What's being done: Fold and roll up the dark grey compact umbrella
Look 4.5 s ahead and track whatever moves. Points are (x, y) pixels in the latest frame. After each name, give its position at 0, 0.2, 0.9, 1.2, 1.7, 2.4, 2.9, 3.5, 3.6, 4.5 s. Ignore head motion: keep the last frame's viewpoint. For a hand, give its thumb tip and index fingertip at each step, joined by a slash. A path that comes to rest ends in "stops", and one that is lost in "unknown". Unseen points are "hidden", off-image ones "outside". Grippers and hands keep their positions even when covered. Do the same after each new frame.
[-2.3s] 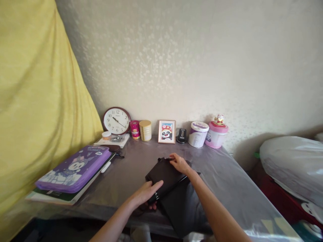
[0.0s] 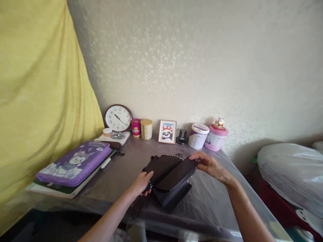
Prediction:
dark grey compact umbrella: (170, 176) (169, 177) (170, 177) (169, 178) (170, 179) (166, 167) (166, 167) (164, 165) (164, 167) (173, 177)
left hand: (155, 170)/(152, 179) (155, 171)/(152, 179) (154, 170)/(155, 190) (159, 175)/(158, 184) (156, 172)/(154, 183) (149, 162)/(147, 172) (148, 162)/(146, 172) (148, 162)/(146, 173) (149, 163)/(147, 174) (157, 169)/(157, 194)
right hand: (196, 167)/(190, 159) (194, 160)/(192, 159) (177, 149)/(176, 148) (171, 155)/(168, 152) (178, 155)/(177, 159) (188, 174)/(190, 173) (192, 175)/(191, 173) (195, 168)/(193, 167) (196, 165)/(195, 163) (178, 152)/(177, 152)

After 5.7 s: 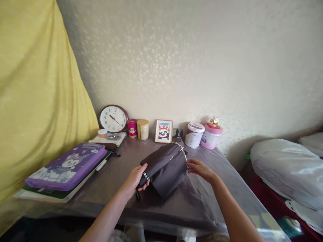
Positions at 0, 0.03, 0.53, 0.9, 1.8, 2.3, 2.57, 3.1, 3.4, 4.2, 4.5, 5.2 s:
dark grey compact umbrella: (165, 167) (165, 167) (163, 165) (163, 168) (165, 172) (167, 174) (168, 173) (168, 170) (162, 165) (159, 163) stops
left hand: (149, 163)/(147, 174) (148, 163)/(147, 174) (146, 162)/(145, 172) (146, 164)/(145, 174) (154, 171)/(152, 181) (158, 175)/(154, 185) (161, 181)/(156, 184) (154, 172)/(151, 181) (149, 165)/(146, 175) (145, 162)/(142, 171) (143, 162)/(140, 171) (140, 160)/(139, 171)
right hand: (187, 165)/(186, 165) (187, 166)/(186, 165) (189, 172)/(186, 167) (191, 172)/(191, 171) (183, 151)/(182, 151) (177, 151)/(178, 151) (177, 152)/(178, 152) (187, 150)/(184, 150) (189, 163)/(188, 161) (180, 175)/(179, 171) (180, 174)/(181, 170) (185, 168)/(185, 166)

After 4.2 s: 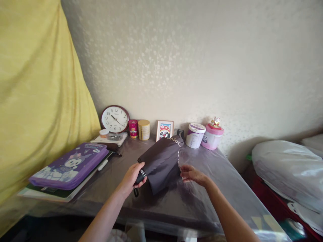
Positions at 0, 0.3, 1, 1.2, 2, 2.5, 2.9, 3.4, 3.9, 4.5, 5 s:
dark grey compact umbrella: (160, 163) (160, 162) (159, 161) (158, 160) (161, 165) (166, 169) (169, 172) (170, 169) (166, 164) (170, 167) (170, 168)
left hand: (146, 162)/(143, 171) (144, 162)/(141, 171) (142, 160)/(141, 171) (142, 161)/(140, 171) (148, 164)/(145, 173) (154, 167)/(152, 178) (163, 182)/(159, 182) (158, 174)/(155, 179) (151, 167)/(146, 173) (154, 169)/(153, 180) (152, 165)/(148, 164)
right hand: (181, 176)/(180, 172) (181, 175)/(182, 171) (187, 168)/(186, 167) (189, 165)/(188, 165) (188, 156)/(186, 156) (184, 151)/(184, 152) (180, 150)/(180, 152) (197, 146)/(198, 147) (186, 162)/(184, 155) (188, 150)/(185, 149) (187, 151)/(185, 153)

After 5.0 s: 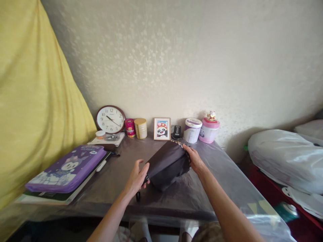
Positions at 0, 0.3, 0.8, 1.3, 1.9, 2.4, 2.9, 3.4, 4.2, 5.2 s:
dark grey compact umbrella: (168, 164) (168, 164) (169, 165) (169, 166) (164, 159) (162, 157) (161, 159) (168, 165) (171, 166) (162, 159)
left hand: (149, 162)/(146, 161) (149, 163)/(149, 159) (156, 169)/(154, 161) (159, 172)/(154, 159) (149, 162)/(146, 153) (146, 160)/(144, 153) (150, 162)/(148, 155) (153, 165)/(154, 161) (153, 165)/(156, 162) (143, 157)/(147, 154)
right hand: (184, 146)/(182, 148) (183, 146)/(182, 148) (185, 146)/(182, 146) (183, 147)/(183, 146) (184, 165)/(181, 160) (187, 163)/(186, 161) (187, 150)/(184, 148) (181, 145)/(179, 145) (194, 144)/(192, 145) (181, 169)/(182, 165)

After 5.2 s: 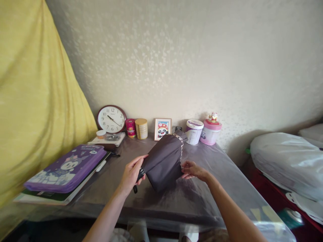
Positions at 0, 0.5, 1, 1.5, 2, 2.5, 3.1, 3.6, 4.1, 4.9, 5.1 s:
dark grey compact umbrella: (163, 161) (162, 160) (162, 162) (166, 170) (168, 171) (169, 172) (171, 172) (165, 176) (165, 170) (165, 160) (166, 159)
left hand: (143, 158)/(147, 155) (141, 157)/(144, 155) (145, 160)/(147, 159) (152, 166)/(156, 165) (158, 170)/(162, 174) (157, 169)/(161, 173) (162, 178)/(161, 171) (156, 171)/(152, 162) (157, 175)/(154, 162) (152, 168)/(152, 159) (153, 168)/(153, 159)
right hand: (181, 171)/(183, 167) (189, 173)/(186, 170) (188, 157)/(186, 155) (186, 147)/(185, 147) (184, 148)/(184, 147) (185, 148)/(185, 147) (180, 153)/(180, 152) (181, 180)/(172, 165) (179, 166)/(173, 159) (188, 159)/(187, 154) (184, 166)/(181, 162)

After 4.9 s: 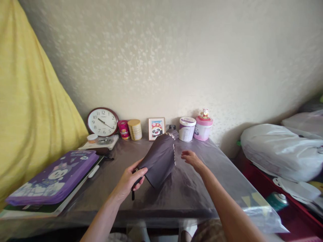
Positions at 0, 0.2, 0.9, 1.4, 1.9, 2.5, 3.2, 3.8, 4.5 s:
dark grey compact umbrella: (159, 159) (160, 158) (159, 159) (160, 163) (161, 169) (163, 170) (162, 171) (162, 159) (160, 154)
left hand: (146, 168)/(146, 159) (146, 167)/(147, 159) (143, 166)/(144, 159) (148, 168)/(148, 162) (150, 168)/(153, 170) (155, 172)/(155, 177) (148, 167)/(150, 166) (150, 169)/(148, 159) (144, 164)/(145, 155)
right hand: (182, 156)/(181, 151) (178, 163)/(176, 159) (181, 161)/(183, 158) (181, 147)/(180, 144) (175, 149)/(175, 143) (172, 152)/(171, 144) (177, 161)/(168, 155) (177, 151)/(170, 140) (176, 163)/(173, 159)

